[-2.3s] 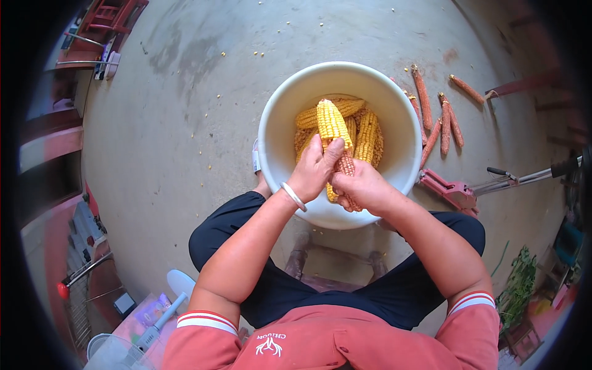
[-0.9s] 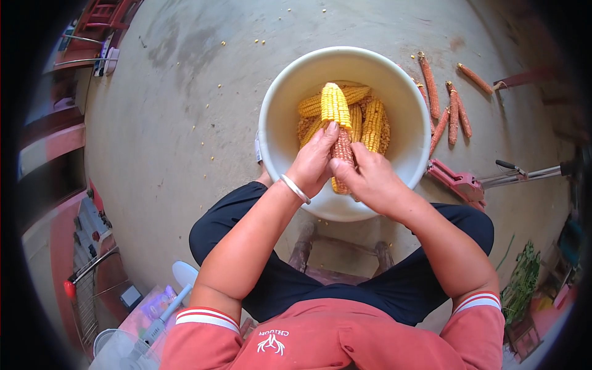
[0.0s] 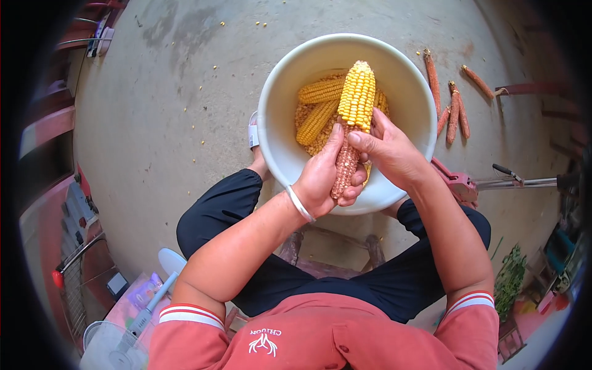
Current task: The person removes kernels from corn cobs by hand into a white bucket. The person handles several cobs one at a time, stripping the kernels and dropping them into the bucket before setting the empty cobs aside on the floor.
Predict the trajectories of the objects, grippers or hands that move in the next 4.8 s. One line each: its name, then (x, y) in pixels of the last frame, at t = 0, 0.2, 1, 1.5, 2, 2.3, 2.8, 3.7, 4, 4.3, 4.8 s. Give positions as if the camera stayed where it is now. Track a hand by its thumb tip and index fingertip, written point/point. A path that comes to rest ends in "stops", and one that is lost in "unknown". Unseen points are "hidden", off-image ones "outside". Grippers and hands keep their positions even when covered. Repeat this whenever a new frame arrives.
partly shelled yellow corn cob: (352, 129) (359, 130) (360, 134) (360, 135) (366, 134) (366, 134) (364, 128) (363, 129) (363, 128) stops
left hand: (334, 122)/(366, 156) (341, 124)/(365, 158) (344, 131)/(365, 159) (341, 132)/(364, 162) (347, 135)/(365, 169) (347, 141)/(352, 159) (348, 127)/(370, 153) (345, 132)/(369, 153) (350, 135)/(366, 159) (353, 138)/(355, 154) (359, 135)/(363, 157)
right hand: (354, 127)/(347, 111) (356, 120)/(345, 123) (347, 137)/(343, 129) (348, 134)/(342, 132) (354, 125)/(349, 123) (349, 130)/(346, 127) (368, 113)/(354, 117) (357, 129)/(345, 123) (354, 126)/(346, 124) (355, 116)/(351, 120) (367, 116)/(356, 116)

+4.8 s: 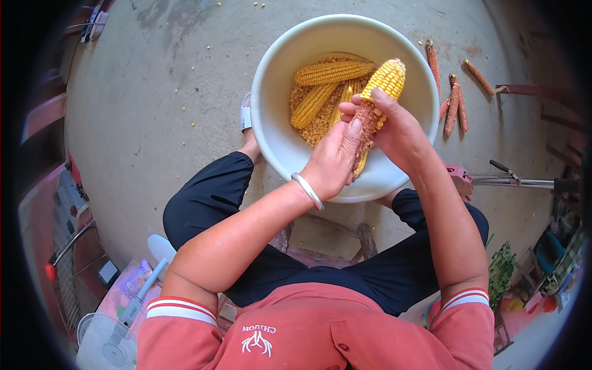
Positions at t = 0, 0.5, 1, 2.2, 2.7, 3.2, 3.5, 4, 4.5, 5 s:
left hand: (359, 120)/(361, 143) (356, 123)/(348, 130) (355, 111)/(366, 138) (365, 132)/(342, 128) (369, 135)/(344, 127) (368, 134)/(342, 125) (366, 139)/(343, 127) (369, 133)/(353, 132) (370, 136)/(346, 127) (367, 136)/(342, 126)
right hand: (368, 101)/(355, 101) (365, 100)/(356, 99) (364, 103)/(354, 101) (370, 96)/(360, 99) (376, 90)/(366, 94) (371, 97)/(361, 99) (368, 101)/(359, 100) (383, 87)/(362, 90) (386, 86)/(365, 92) (368, 96)/(360, 98)

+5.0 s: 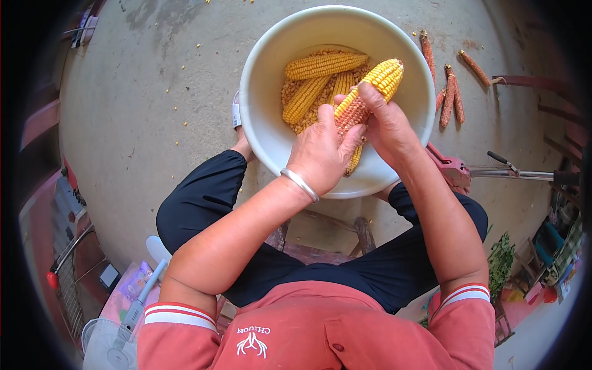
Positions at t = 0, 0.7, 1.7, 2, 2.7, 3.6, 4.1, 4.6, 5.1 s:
partly shelled yellow corn cob: (357, 106) (359, 109) (355, 115) (358, 113) (354, 119) (355, 114) (356, 109) (346, 124) (345, 122)
left hand: (360, 130)/(335, 121) (364, 128)/(348, 132) (356, 135)/(330, 123) (360, 137)/(333, 125) (358, 140)/(333, 134) (357, 137)/(332, 128) (334, 90)/(317, 103) (339, 99)/(322, 97) (340, 84)/(335, 102)
right hand: (361, 89)/(353, 91) (379, 79)/(359, 81) (360, 93)/(349, 102) (368, 87)/(354, 107) (360, 91)/(356, 92) (366, 96)/(354, 109) (344, 105)/(345, 105) (333, 135)/(333, 135) (331, 129)/(339, 123)

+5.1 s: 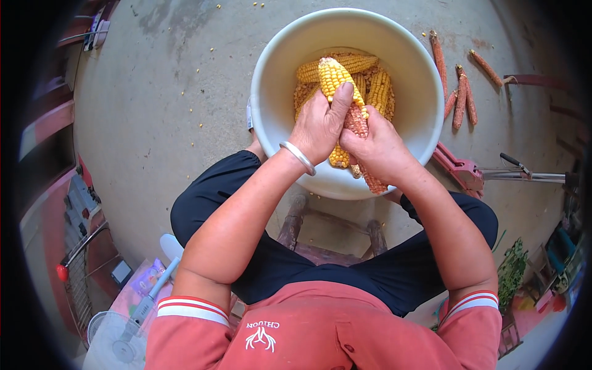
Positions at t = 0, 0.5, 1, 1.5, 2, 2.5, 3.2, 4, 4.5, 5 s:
partly shelled yellow corn cob: (354, 123) (353, 125) (354, 122) (353, 115) (347, 115) (350, 114) (350, 109) (348, 105) (353, 107) (346, 110)
left hand: (347, 85)/(345, 103) (350, 93)/(339, 112) (345, 89)/(343, 103) (348, 78)/(358, 96) (346, 81)/(354, 85) (339, 78)/(345, 90) (342, 89)/(345, 86) (364, 83)/(365, 107) (340, 85)/(359, 95) (339, 76)/(348, 97)
right hand: (340, 130)/(348, 125) (337, 135)/(343, 128) (341, 135)/(344, 126) (339, 128)/(362, 114) (344, 133)/(364, 113) (341, 132)/(347, 136) (341, 126)/(362, 124) (347, 129)/(367, 117) (349, 129)/(364, 115) (343, 131)/(361, 119)

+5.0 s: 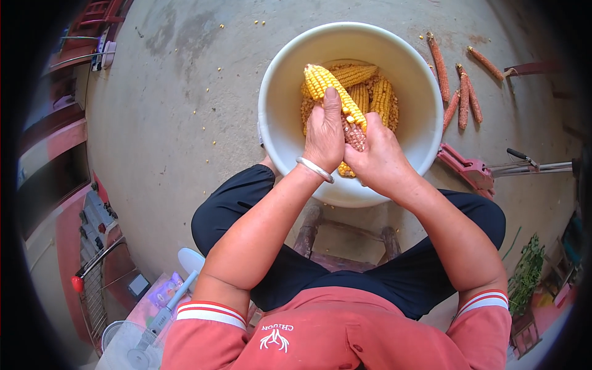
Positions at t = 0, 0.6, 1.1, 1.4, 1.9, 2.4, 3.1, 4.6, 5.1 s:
partly shelled yellow corn cob: (347, 121) (347, 118) (347, 126) (346, 130) (352, 132) (353, 125) (359, 127) stops
left hand: (335, 90)/(348, 109) (328, 77)/(332, 94) (335, 90)/(332, 106) (335, 93)/(336, 124) (338, 100)/(335, 134) (361, 120)/(373, 128) (371, 130)/(373, 137) (375, 138)/(374, 138) (377, 143)/(370, 140)
right hand: (346, 142)/(363, 129) (348, 139)/(357, 127) (344, 155)/(349, 146) (345, 159)/(347, 152) (354, 160)/(356, 166) (346, 146)/(346, 149) (365, 97)/(361, 92) (366, 100)/(360, 96) (366, 103)/(359, 101)

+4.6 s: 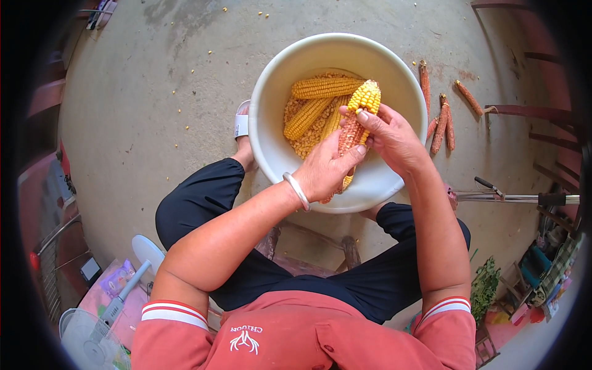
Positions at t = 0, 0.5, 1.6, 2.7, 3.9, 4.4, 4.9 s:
left hand: (364, 149)/(359, 149) (364, 154)/(355, 150) (359, 152)/(343, 139) (366, 160)/(354, 150) (349, 162)/(330, 144) (340, 160)/(327, 140) (347, 158)/(328, 138)
right hand: (362, 112)/(353, 107) (361, 115)/(351, 112) (365, 113)/(356, 114) (363, 110)/(356, 110) (357, 115)/(358, 121) (361, 105)/(360, 121) (371, 104)/(358, 112)

